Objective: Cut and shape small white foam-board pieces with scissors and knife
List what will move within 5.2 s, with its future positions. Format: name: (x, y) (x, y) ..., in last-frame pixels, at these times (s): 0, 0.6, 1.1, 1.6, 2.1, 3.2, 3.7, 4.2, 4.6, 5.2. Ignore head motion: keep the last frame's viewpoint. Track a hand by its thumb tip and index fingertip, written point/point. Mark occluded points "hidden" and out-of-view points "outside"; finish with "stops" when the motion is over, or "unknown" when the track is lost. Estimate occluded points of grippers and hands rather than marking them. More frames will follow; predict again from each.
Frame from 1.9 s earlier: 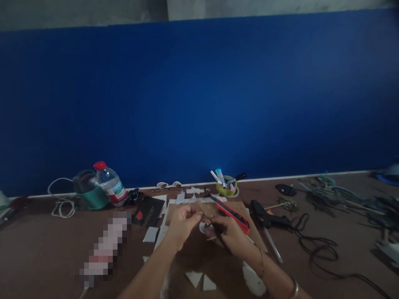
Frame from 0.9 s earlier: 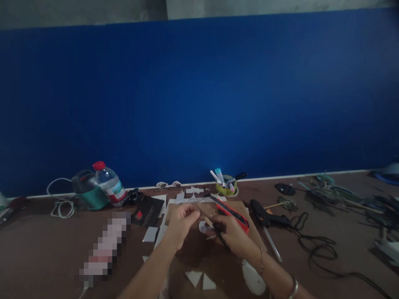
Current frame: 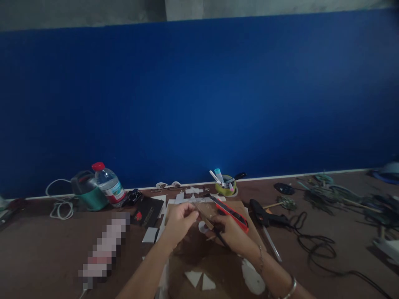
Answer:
left hand: (199, 213)/(198, 216) (202, 213)/(198, 216) (203, 216)/(199, 219) (202, 215)/(198, 204) (190, 203)/(203, 208) (192, 206)/(204, 206) (195, 208)/(204, 207) (197, 208)/(208, 209) stops
right hand: (204, 234)/(204, 232) (203, 238)/(203, 233) (203, 237)/(207, 236) (204, 235)/(202, 233) (212, 242)/(214, 244) (206, 239)/(207, 240) (206, 240)/(212, 241) (201, 238)/(211, 238) (207, 241)/(215, 240) (203, 239)/(212, 239)

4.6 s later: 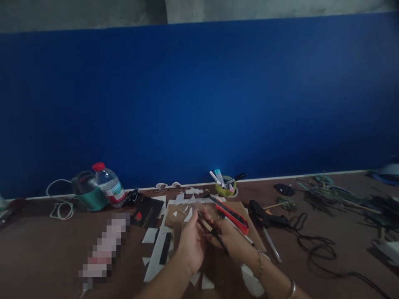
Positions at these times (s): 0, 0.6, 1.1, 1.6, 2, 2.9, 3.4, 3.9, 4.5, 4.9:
right hand: (207, 241)/(215, 240) (203, 240)/(212, 239) (207, 241)/(214, 240) (210, 241)/(213, 238) (205, 239)/(213, 239) stops

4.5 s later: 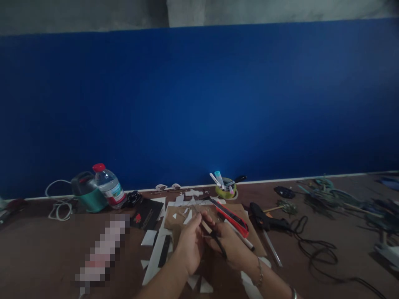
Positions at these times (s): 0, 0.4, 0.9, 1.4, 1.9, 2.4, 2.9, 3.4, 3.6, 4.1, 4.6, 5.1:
black-handled scissors: (211, 231) (209, 230) (208, 226) (211, 223) (217, 220) (217, 215) (219, 215) (216, 225) (213, 229) (211, 227) stops
small brown cardboard piece: (206, 225) (204, 226) (202, 226) (203, 221) (205, 217) (207, 218) (207, 219) (203, 219) stops
left hand: (201, 213)/(206, 214) (200, 214)/(207, 210) (197, 211)/(203, 207) (202, 214)/(199, 207) (201, 212)/(199, 205) (204, 212)/(199, 222) (202, 212)/(201, 216) (198, 210)/(194, 215) (202, 213)/(196, 218) (200, 214)/(196, 216) (200, 213)/(194, 218) (204, 215)/(199, 221)
right hand: (203, 243)/(211, 242) (202, 241)/(210, 241) (201, 240)/(207, 242) (205, 233)/(207, 231) (207, 224)/(211, 225) (209, 219)/(215, 227) (213, 217)/(218, 229) (212, 233)/(209, 228) (214, 236)/(206, 228) stops

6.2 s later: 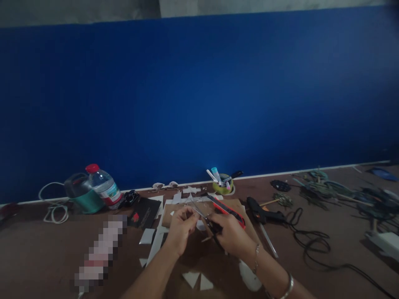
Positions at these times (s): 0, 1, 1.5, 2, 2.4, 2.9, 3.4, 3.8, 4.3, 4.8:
black-handled scissors: (207, 222) (217, 210) (215, 212) (218, 211) (218, 207) (220, 207) (210, 217) (207, 219) (215, 212) (206, 220)
left hand: (200, 212)/(196, 218) (193, 204)/(190, 211) (204, 212)/(202, 220) (199, 208)/(203, 214) (196, 205)/(200, 210) (188, 201)/(198, 202) (189, 202)/(193, 194) (188, 202)/(191, 194) (205, 216)/(201, 219) (197, 206)/(194, 213)
right hand: (217, 233)/(204, 229) (209, 219)/(208, 215) (207, 217)/(211, 224) (211, 213)/(215, 222) (212, 212)/(217, 219) (212, 209)/(217, 218) (199, 225)/(206, 226) (198, 232)/(205, 233) (204, 217)/(210, 221) (199, 234)/(200, 227)

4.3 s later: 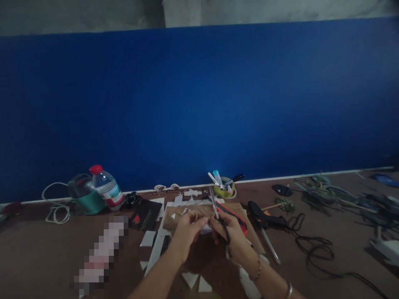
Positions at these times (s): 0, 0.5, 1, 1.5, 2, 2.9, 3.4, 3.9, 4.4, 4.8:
black-handled scissors: (216, 215) (208, 224) (207, 225) (207, 225) (207, 225) (207, 224) (213, 216) (211, 219) (209, 222) (206, 222)
left hand: (207, 219)/(202, 222) (198, 208)/(196, 216) (201, 211)/(197, 219) (201, 211)/(196, 218) (199, 212)/(195, 219) (201, 212)/(195, 220) (204, 215)/(199, 222) (200, 211)/(195, 220) (198, 209)/(194, 215) (201, 214)/(197, 217)
right hand: (206, 220)/(212, 225) (200, 237)/(201, 231) (203, 239)/(201, 234) (203, 235)/(201, 236) (203, 236)/(203, 239) (204, 236)/(204, 239) (203, 224)/(209, 229) (202, 229)/(209, 233) (202, 233)/(206, 233) (206, 241)/(201, 233)

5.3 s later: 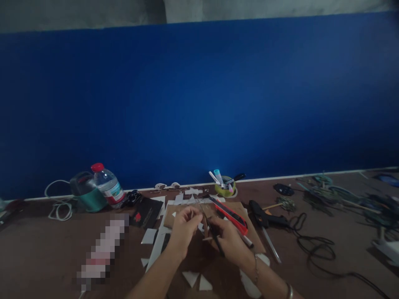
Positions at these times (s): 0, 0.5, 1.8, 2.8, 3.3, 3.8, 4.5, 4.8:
right hand: (212, 242)/(202, 233) (209, 240)/(203, 236) (211, 238)/(203, 232) (213, 234)/(207, 234) (216, 236)/(206, 234) (219, 234)/(205, 230) (212, 231)/(205, 228) (213, 231)/(206, 230)

